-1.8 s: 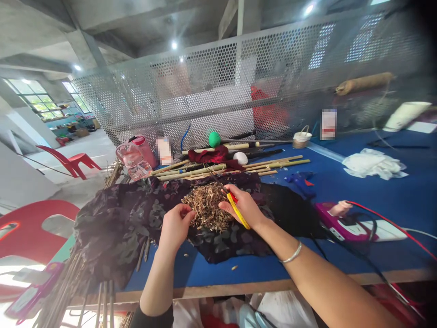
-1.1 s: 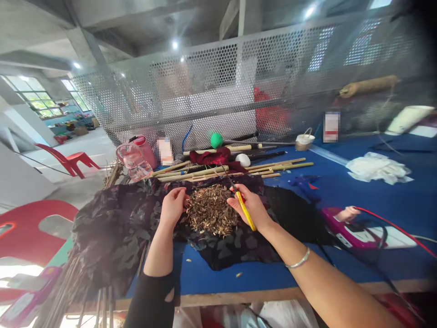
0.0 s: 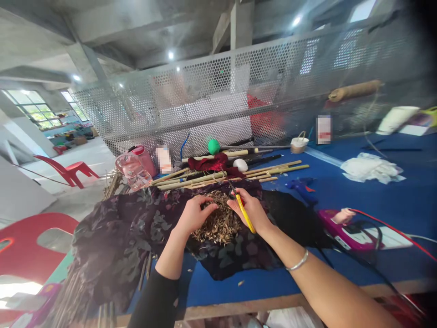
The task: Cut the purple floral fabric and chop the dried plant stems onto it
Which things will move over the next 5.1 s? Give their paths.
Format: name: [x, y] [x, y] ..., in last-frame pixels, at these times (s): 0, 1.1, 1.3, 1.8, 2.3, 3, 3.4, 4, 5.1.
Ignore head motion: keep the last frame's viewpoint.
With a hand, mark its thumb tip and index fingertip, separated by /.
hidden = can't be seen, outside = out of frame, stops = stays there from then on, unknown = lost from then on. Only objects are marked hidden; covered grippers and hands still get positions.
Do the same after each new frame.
scissors with yellow and red handles: [240, 200] [238, 204] [236, 203] [237, 204] [233, 211] [233, 215] [239, 225] [234, 227] [235, 233]
pile of chopped dried plant stems: [217, 220] [218, 219] [220, 220] [216, 219] [211, 217] [213, 220] [210, 224] stops
left hand: [214, 203]/[214, 200] [207, 199]/[208, 194] [213, 212]/[220, 204] [199, 201]/[203, 200] [196, 198]/[198, 200] [200, 203]/[203, 202] [200, 204]/[204, 203] [202, 205]/[206, 205] [205, 206]/[208, 206]
right hand: [229, 201]/[232, 194] [228, 202]/[230, 196] [227, 203]/[230, 196] [226, 204]/[230, 196] [221, 218]/[225, 198] [218, 220]/[223, 205] [227, 228]/[232, 231] [221, 226]/[232, 236] [222, 230]/[237, 244]

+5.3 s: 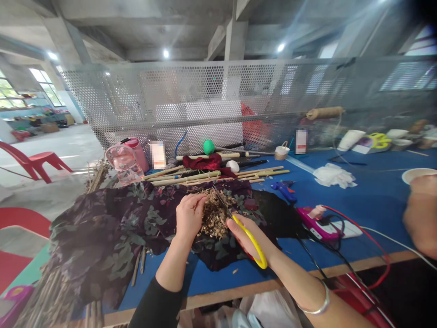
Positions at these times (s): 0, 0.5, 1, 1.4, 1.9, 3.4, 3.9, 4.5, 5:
scissors with yellow and red handles: [238, 222] [234, 223] [232, 225] [233, 229] [236, 230] [257, 240] [253, 240] stops
right hand: [226, 220]/[235, 233] [223, 220]/[236, 233] [220, 223]/[232, 235] [222, 226]/[232, 238] [225, 228]/[237, 241] [251, 226]/[240, 235] stops

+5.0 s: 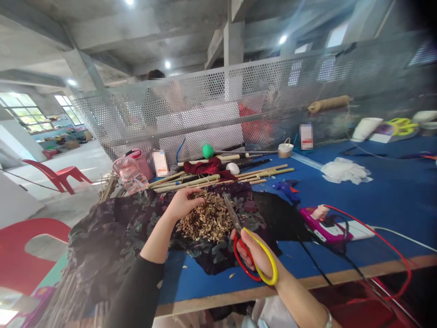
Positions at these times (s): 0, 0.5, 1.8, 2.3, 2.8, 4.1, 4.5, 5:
scissors with yellow and red handles: [246, 241] [242, 238] [226, 227] [225, 225] [223, 226] [236, 213] stops
left hand: [203, 200]/[202, 193] [200, 201]/[197, 196] [209, 209]/[199, 206] [208, 209]/[198, 205] [208, 209]/[198, 207] [229, 257]/[231, 258] [200, 211]/[199, 208] [204, 238]/[207, 235]
right hand: [240, 228]/[232, 237] [238, 227]/[231, 237] [213, 229]/[219, 223] [214, 231]/[222, 215] [213, 228]/[220, 219] [226, 213]/[227, 204] stops

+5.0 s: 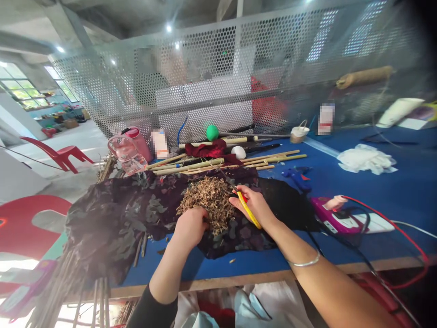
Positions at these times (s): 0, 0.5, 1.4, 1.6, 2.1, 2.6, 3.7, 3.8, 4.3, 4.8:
scissors with yellow and red handles: [242, 200] [241, 200] [244, 195] [248, 192] [262, 203] [233, 204] [238, 207] [235, 208] [231, 210] [232, 208]
pile of chopped dried plant stems: [208, 203] [212, 204] [215, 207] [217, 207] [215, 205] [209, 207] stops
left hand: [205, 224]/[208, 221] [200, 207]/[197, 191] [221, 189]/[214, 173] [218, 189]/[219, 183] [206, 192]/[207, 189] [210, 196]/[209, 194] [210, 186]/[208, 183] [211, 187]/[210, 184] [214, 188]/[214, 192] [218, 194]/[219, 198]
right hand: [230, 200]/[232, 191] [230, 199]/[232, 191] [233, 194]/[236, 189] [236, 190]/[239, 188] [248, 199]/[249, 208] [217, 202]/[231, 212] [225, 207]/[234, 208] [224, 209]/[232, 207] [218, 211]/[228, 204] [220, 208]/[227, 203]

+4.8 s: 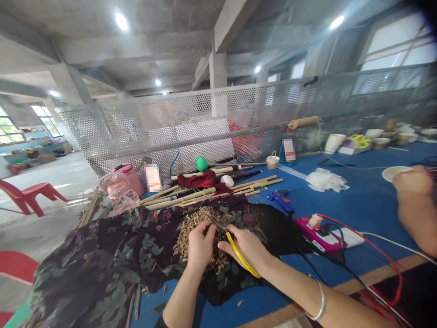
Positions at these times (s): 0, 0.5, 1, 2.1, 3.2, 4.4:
scissors with yellow and red handles: [230, 239] [233, 240] [232, 243] [255, 224] [236, 207] [237, 206]
left hand: [215, 225]/[217, 229] [215, 225]/[215, 225] [213, 223]/[211, 219] [206, 221]/[206, 221] [242, 255]/[236, 243] [252, 261]/[255, 259]
right hand: [220, 240]/[225, 234] [223, 240]/[225, 237] [219, 243]/[222, 241] [242, 221]/[245, 230] [225, 211]/[225, 204] [229, 211]/[228, 204]

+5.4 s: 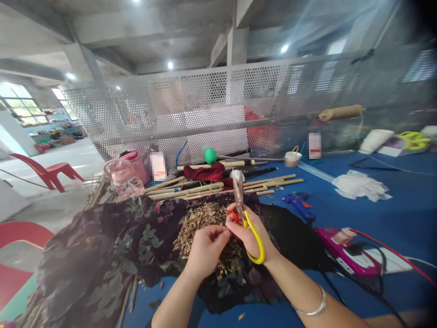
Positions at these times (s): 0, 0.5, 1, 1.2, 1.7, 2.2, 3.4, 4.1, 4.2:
scissors with yellow and red handles: [245, 218] [228, 234] [226, 234] [226, 235] [226, 235] [224, 234] [240, 216] [245, 208] [246, 208]
pile of chopped dried plant stems: [207, 231] [207, 231] [207, 231] [207, 231] [207, 231] [207, 231] [215, 239] stops
left hand: [230, 230]/[232, 238] [208, 216]/[209, 221] [210, 223]/[214, 223] [209, 223]/[215, 229] [208, 223]/[211, 231] [205, 223]/[212, 222] [202, 222]/[200, 226] unknown
right hand: [227, 222]/[228, 212] [215, 248]/[220, 218] [213, 254]/[218, 217] [213, 252]/[218, 219] [213, 244]/[217, 222] [212, 250]/[216, 220] [228, 222]/[229, 213] [236, 210]/[236, 206] [236, 210]/[236, 206]

